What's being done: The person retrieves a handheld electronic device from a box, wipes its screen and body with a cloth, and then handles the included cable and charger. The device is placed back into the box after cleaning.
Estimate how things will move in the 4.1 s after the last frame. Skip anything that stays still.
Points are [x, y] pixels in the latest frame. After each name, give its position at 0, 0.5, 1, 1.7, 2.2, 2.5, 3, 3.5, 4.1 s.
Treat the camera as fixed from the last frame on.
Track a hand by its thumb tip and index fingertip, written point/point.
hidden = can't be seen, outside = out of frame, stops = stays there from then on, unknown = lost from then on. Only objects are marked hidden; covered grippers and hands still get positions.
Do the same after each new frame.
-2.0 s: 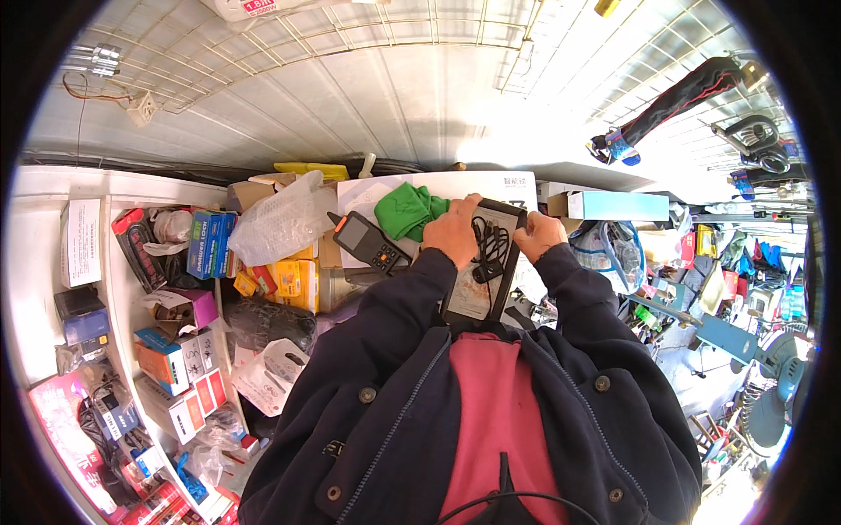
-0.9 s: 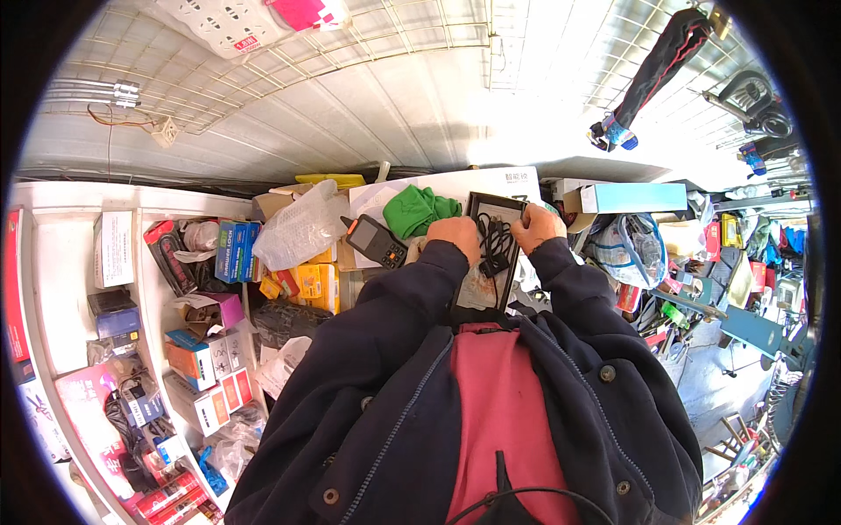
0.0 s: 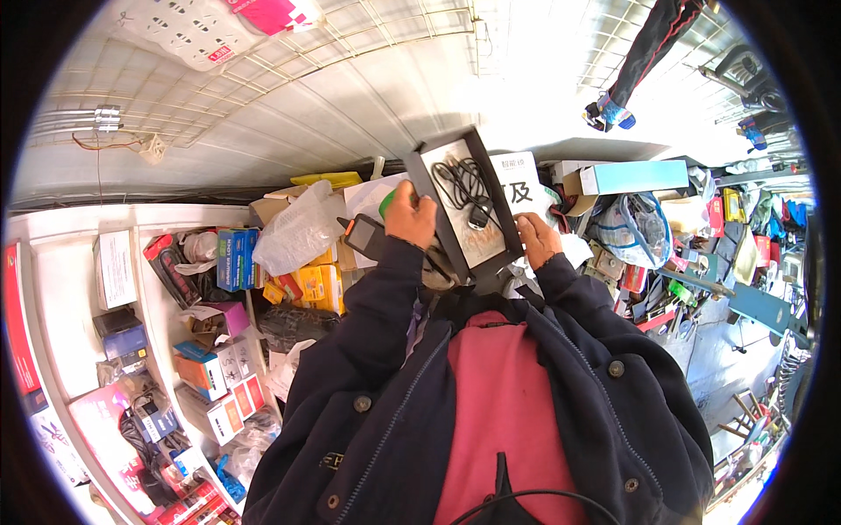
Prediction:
black cardboard box tray: [465, 205] [420, 215] [385, 233] [421, 247] [433, 236] [429, 242] [405, 249] [407, 259] [433, 247]
coiled black cable with charger: [464, 192] [415, 196] [378, 211] [424, 230] [433, 225] [422, 236] [399, 252] [404, 252] [429, 237]
beige wiping cloth: [435, 269] [391, 277] [365, 289] [394, 296] [404, 287] [397, 285] hidden hidden [407, 299]
left hand: [427, 195]/[419, 195] [370, 216]/[370, 206] [335, 242]/[336, 230] [378, 245]/[376, 233] [387, 235]/[399, 229] [383, 233]/[404, 221] [345, 254]/[375, 231] [353, 265]/[379, 237] [389, 252]/[412, 241]
right hand: [521, 220]/[517, 220] [511, 231]/[513, 225] [511, 231]/[512, 219] [471, 268]/[464, 243] [473, 285]/[468, 233] [448, 292]/[467, 225] [429, 313]/[447, 242] [436, 308]/[441, 252] [481, 279]/[465, 241]

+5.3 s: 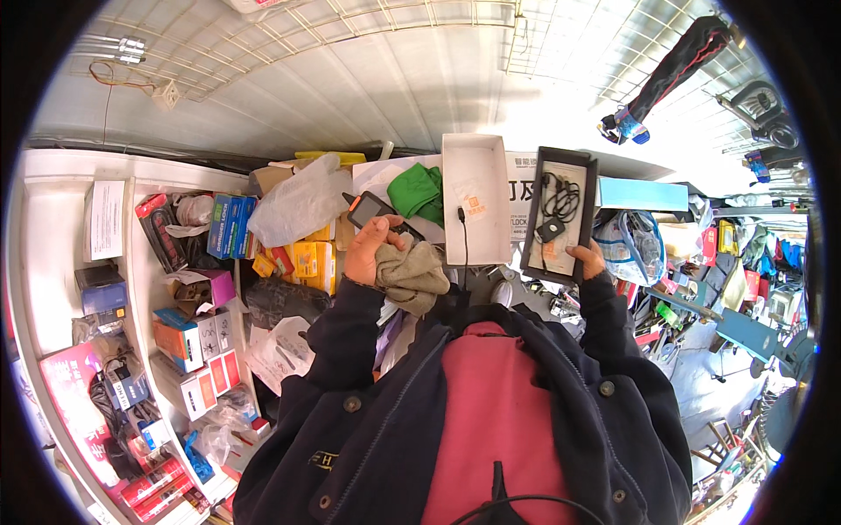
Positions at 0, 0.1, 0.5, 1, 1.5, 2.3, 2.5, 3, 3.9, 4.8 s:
black cardboard box tray: [560, 215] [541, 209] [538, 209] [533, 202] [541, 197] stops
coiled black cable with charger: [559, 206] [538, 200] [536, 200] [527, 194] stops
short black adapter cable: [465, 240] [465, 240] [465, 240] [465, 240] [465, 243] [495, 220] [477, 230] [472, 267] [454, 270] [505, 267]
beige wiping cloth: [411, 273] [414, 274] [421, 274] [424, 279] [427, 285] [439, 296] [447, 287] [450, 292] [435, 276] [433, 290]
left hand: [379, 221]/[397, 222] [389, 220]/[405, 220] [410, 224]/[421, 225] [427, 237]/[428, 235] [423, 243]/[429, 243] [450, 260]/[459, 260] [454, 246]/[462, 238] [468, 261]/[472, 251] [422, 221]/[434, 228] [429, 249]/[441, 247]
right hand: [571, 250]/[563, 230] [555, 239]/[551, 221] [545, 222]/[557, 211] [553, 216]/[570, 201] [463, 262]/[476, 262] [495, 246]/[485, 247] [484, 264]/[475, 265] [473, 283]/[464, 282] [459, 300]/[457, 304] [513, 245]/[520, 244]

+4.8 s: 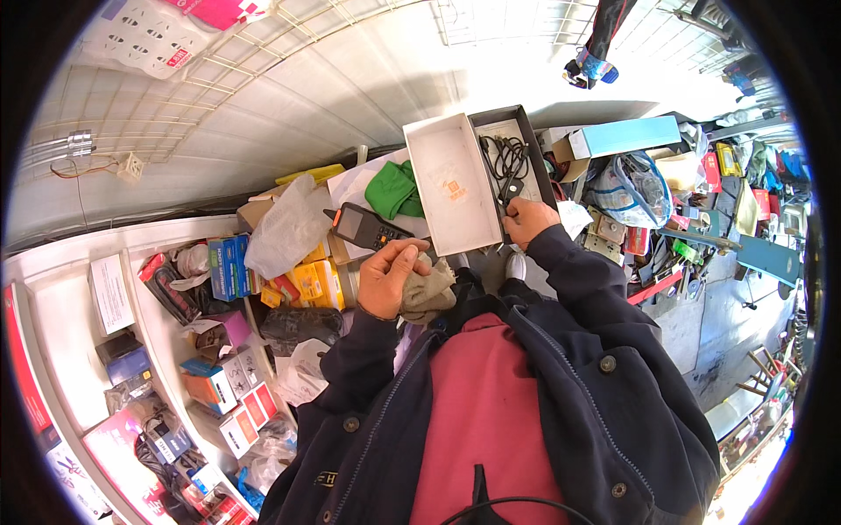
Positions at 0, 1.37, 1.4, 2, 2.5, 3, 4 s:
short black adapter cable: [501, 245] [503, 232] [506, 233] [555, 227] [552, 238] [479, 291] [546, 272]
beige wiping cloth: [427, 289] [483, 303] [485, 304] [495, 308] [503, 291] [463, 304] [528, 315]
left hand: [412, 249]/[425, 244] [492, 256]/[494, 230] [491, 254]/[497, 229] [491, 269]/[497, 270] [417, 328]/[408, 256] [462, 306]/[438, 268] [517, 310]/[536, 286]
right hand: [505, 220]/[512, 217] [504, 211]/[496, 208] [501, 219]/[494, 212] [573, 200]/[547, 181] [548, 256]/[519, 265] [495, 321]/[488, 320] [542, 299]/[531, 281]

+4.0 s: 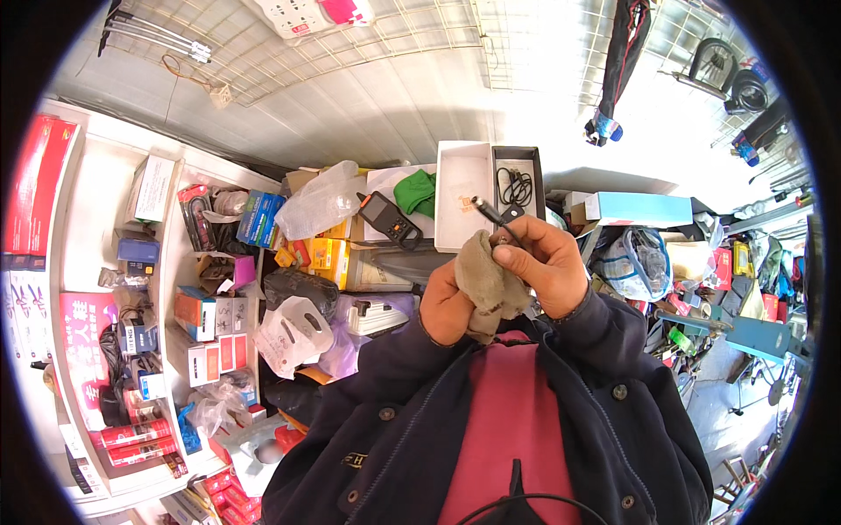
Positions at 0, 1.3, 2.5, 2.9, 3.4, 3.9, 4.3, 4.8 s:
short black adapter cable: [501, 226] [581, 236] [539, 232] [519, 253] [509, 253] [492, 262] [468, 276] [467, 279]
beige wiping cloth: [489, 282] [502, 296] [494, 255] [467, 259] [468, 267] [441, 285] [430, 296] [432, 299]
left hand: [480, 273]/[500, 260] [483, 275]/[499, 264] [502, 255]/[505, 228] [461, 254]/[464, 225] [479, 271]/[478, 249] [438, 281]/[440, 253] [444, 293]/[431, 267] [438, 299]/[435, 268]
right hand: [497, 255]/[493, 243] [655, 203]/[641, 195] [521, 255]/[523, 235] [497, 269]/[501, 248] [494, 271]/[496, 251] [469, 286]/[464, 272] [452, 298]/[449, 286] [460, 296]/[454, 302]

